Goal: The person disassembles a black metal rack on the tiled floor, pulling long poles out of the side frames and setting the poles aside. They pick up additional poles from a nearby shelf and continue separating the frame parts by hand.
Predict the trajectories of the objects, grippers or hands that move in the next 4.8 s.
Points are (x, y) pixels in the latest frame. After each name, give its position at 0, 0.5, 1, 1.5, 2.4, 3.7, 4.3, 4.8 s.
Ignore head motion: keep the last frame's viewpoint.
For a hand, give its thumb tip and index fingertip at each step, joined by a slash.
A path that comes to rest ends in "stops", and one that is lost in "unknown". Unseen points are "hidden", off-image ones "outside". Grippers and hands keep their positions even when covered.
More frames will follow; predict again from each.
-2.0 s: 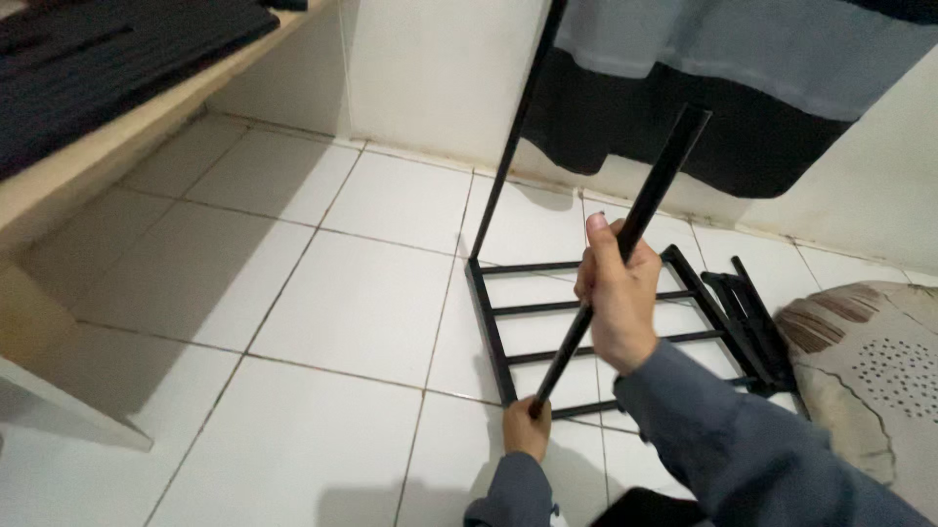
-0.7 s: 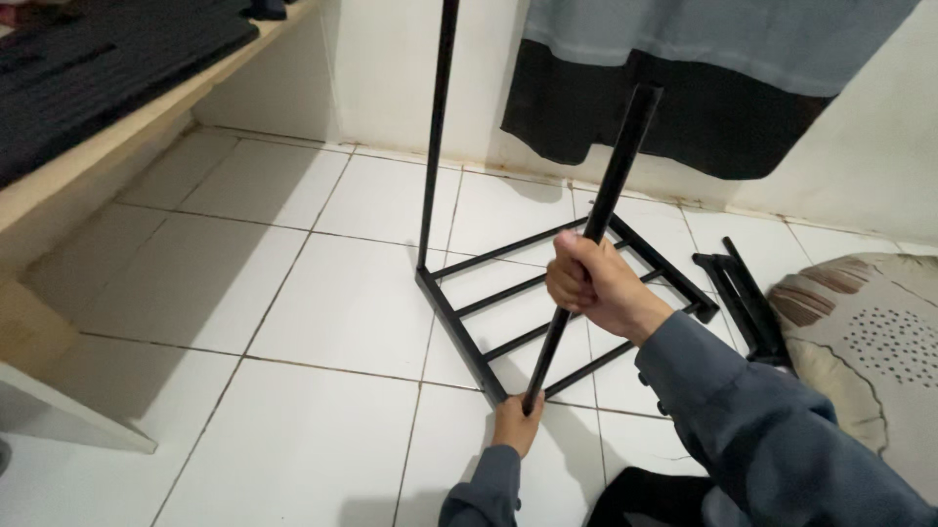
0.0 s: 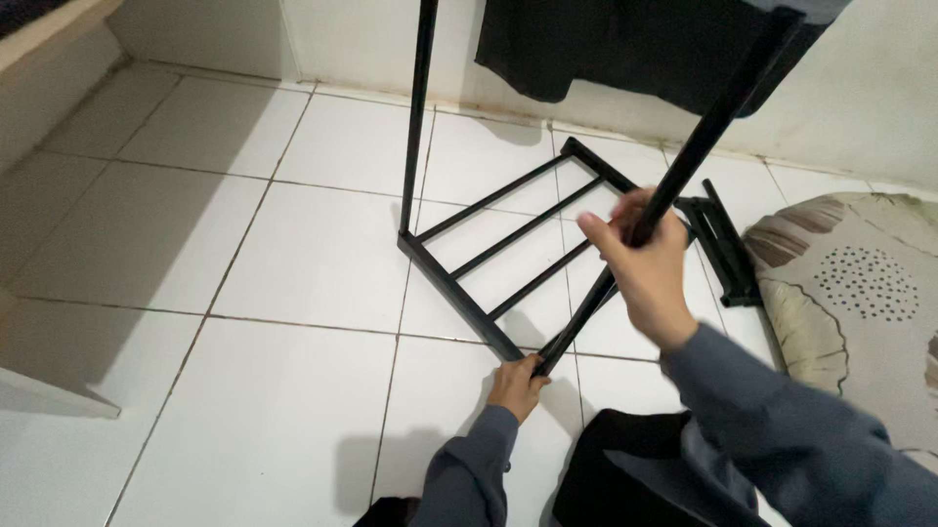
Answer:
long black metal pole: (663, 198) (665, 200) (722, 219) (729, 221) (721, 223) (709, 223) (736, 216) (743, 232)
left hand: (547, 376)/(541, 362) (555, 386)/(554, 367) (569, 395)/(566, 378) (575, 399)/(569, 383) (579, 401)/(569, 385) (599, 397)/(586, 366) (592, 396)/(582, 377) (635, 399)/(622, 395)
right hand: (588, 221)/(615, 222) (597, 268)/(605, 270) (598, 310)/(640, 297) (636, 331)/(629, 303) (615, 333)/(628, 315) (618, 345)/(631, 332) (615, 349)/(626, 330) (715, 299)/(682, 274)

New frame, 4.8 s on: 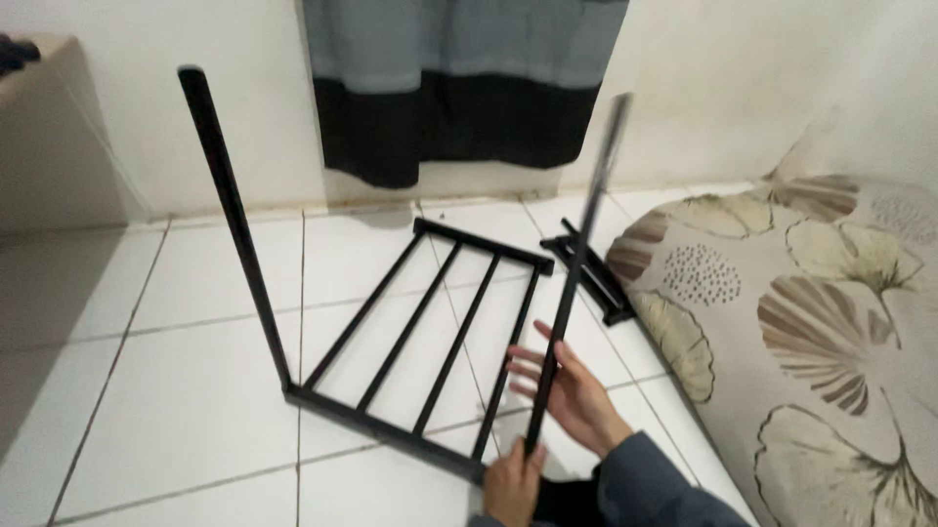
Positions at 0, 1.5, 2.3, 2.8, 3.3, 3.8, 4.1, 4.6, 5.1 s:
black slatted rack shelf: (432, 340) outside stops
long black metal pole: (577, 275) outside outside outside outside outside hidden hidden hidden
left hand: (539, 450)/(531, 448) outside outside outside outside outside outside outside outside
right hand: (561, 344)/(535, 327) outside outside outside outside outside outside outside outside

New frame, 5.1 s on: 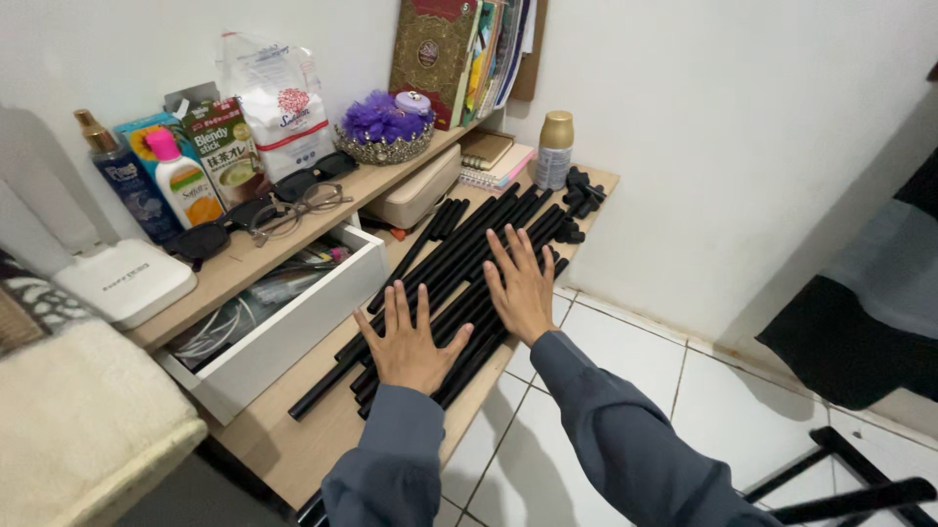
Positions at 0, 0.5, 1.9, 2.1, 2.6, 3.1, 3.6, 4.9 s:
long black metal pole: (850, 501) hidden outside outside outside outside outside outside
left hand: (470, 329)/(418, 285) (639, 484)/(613, 375) outside outside outside outside outside outside
right hand: (488, 266)/(491, 231) (676, 391)/(686, 357) outside outside outside outside outside outside

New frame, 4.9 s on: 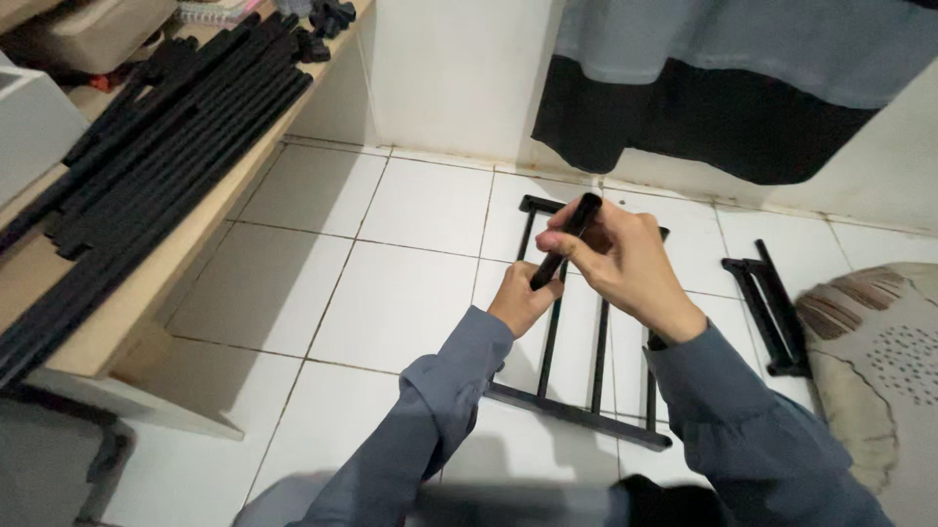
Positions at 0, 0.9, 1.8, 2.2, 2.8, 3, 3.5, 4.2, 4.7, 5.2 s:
long black metal pole: (542, 278) (568, 267) (642, 312) (635, 306) (642, 304) (653, 303) (650, 270) (671, 296) (667, 283) (641, 298)
left hand: (560, 286)/(546, 300) (496, 386)/(492, 368) (518, 420)/(521, 406) (528, 421)/(523, 411) (524, 425)/(525, 414) (522, 415)/(523, 408) (519, 417)/(520, 400) (530, 431)/(519, 418) (529, 424)/(521, 411) (521, 427)/(523, 408)
right hand: (551, 236)/(557, 226) (547, 274)/(557, 269) (537, 376)/(540, 392) (540, 367)/(547, 391) (529, 381)/(536, 400) (526, 403)/(543, 405) (526, 412)/(526, 396) (526, 406)/(544, 393) (527, 402)/(550, 393) (531, 409)/(534, 384)

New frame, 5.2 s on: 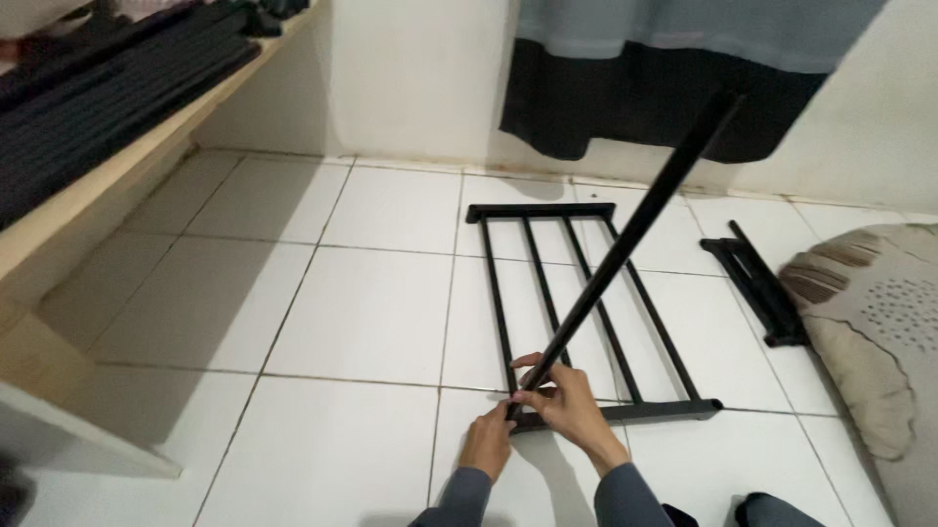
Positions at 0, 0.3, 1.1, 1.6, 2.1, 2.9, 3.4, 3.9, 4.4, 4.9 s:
long black metal pole: (621, 252) (622, 227) (608, 247) (616, 246) (628, 239) (626, 239) (605, 236) (584, 252) (575, 259) (566, 259)
left hand: (506, 425)/(507, 404) (501, 412)/(504, 407) (506, 418)/(495, 411) (501, 423)/(507, 411) (512, 424)/(506, 392) (525, 407)/(517, 400) (549, 362)/(542, 330) (570, 372)/(530, 347) (556, 345)/(530, 328) (552, 345)/(536, 332)
right hand: (515, 393)/(515, 365) (494, 399)/(511, 386) (498, 415)/(510, 405) (501, 416)/(510, 401) (507, 417)/(503, 401) (515, 382)/(527, 341) (544, 356)/(545, 303) (544, 313)/(552, 292) (537, 305)/(555, 267) (521, 314)/(537, 252)

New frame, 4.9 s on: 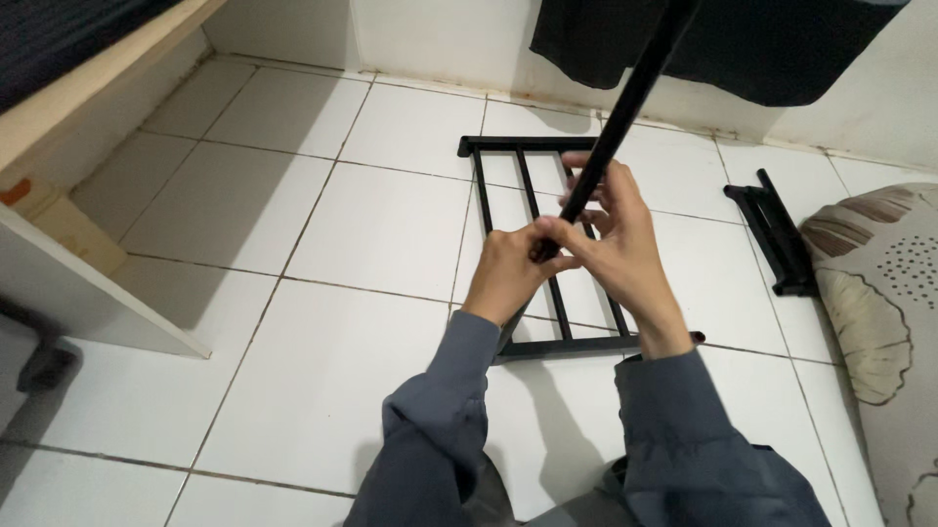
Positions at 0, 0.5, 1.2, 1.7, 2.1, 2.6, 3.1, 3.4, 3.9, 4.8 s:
black slatted rack shelf: (563, 246) (563, 246) (563, 246) (575, 252) (569, 248) (570, 241) (481, 277) (464, 288) (558, 287) (611, 278)
long black metal pole: (594, 173) (568, 150) (540, 111) (749, 190) (762, 334) (779, 331) stops
left hand: (569, 263)/(554, 251) (554, 231)/(556, 212) (576, 199)/(577, 179) (599, 378)/(583, 328) (560, 373)/(574, 335) (527, 363)/(562, 334) (454, 328)/(455, 295) (527, 355)/(519, 329) (559, 370)/(566, 346) (475, 320)/(471, 313)
right hand: (542, 225)/(564, 162) (590, 184)/(632, 113) (566, 240)/(563, 217) (775, 280)/(796, 250) (774, 374)/(785, 342) (674, 336)/(678, 319) (565, 437)/(554, 407) (622, 359)/(613, 329) (638, 378)/(632, 358) (487, 340)/(490, 320)

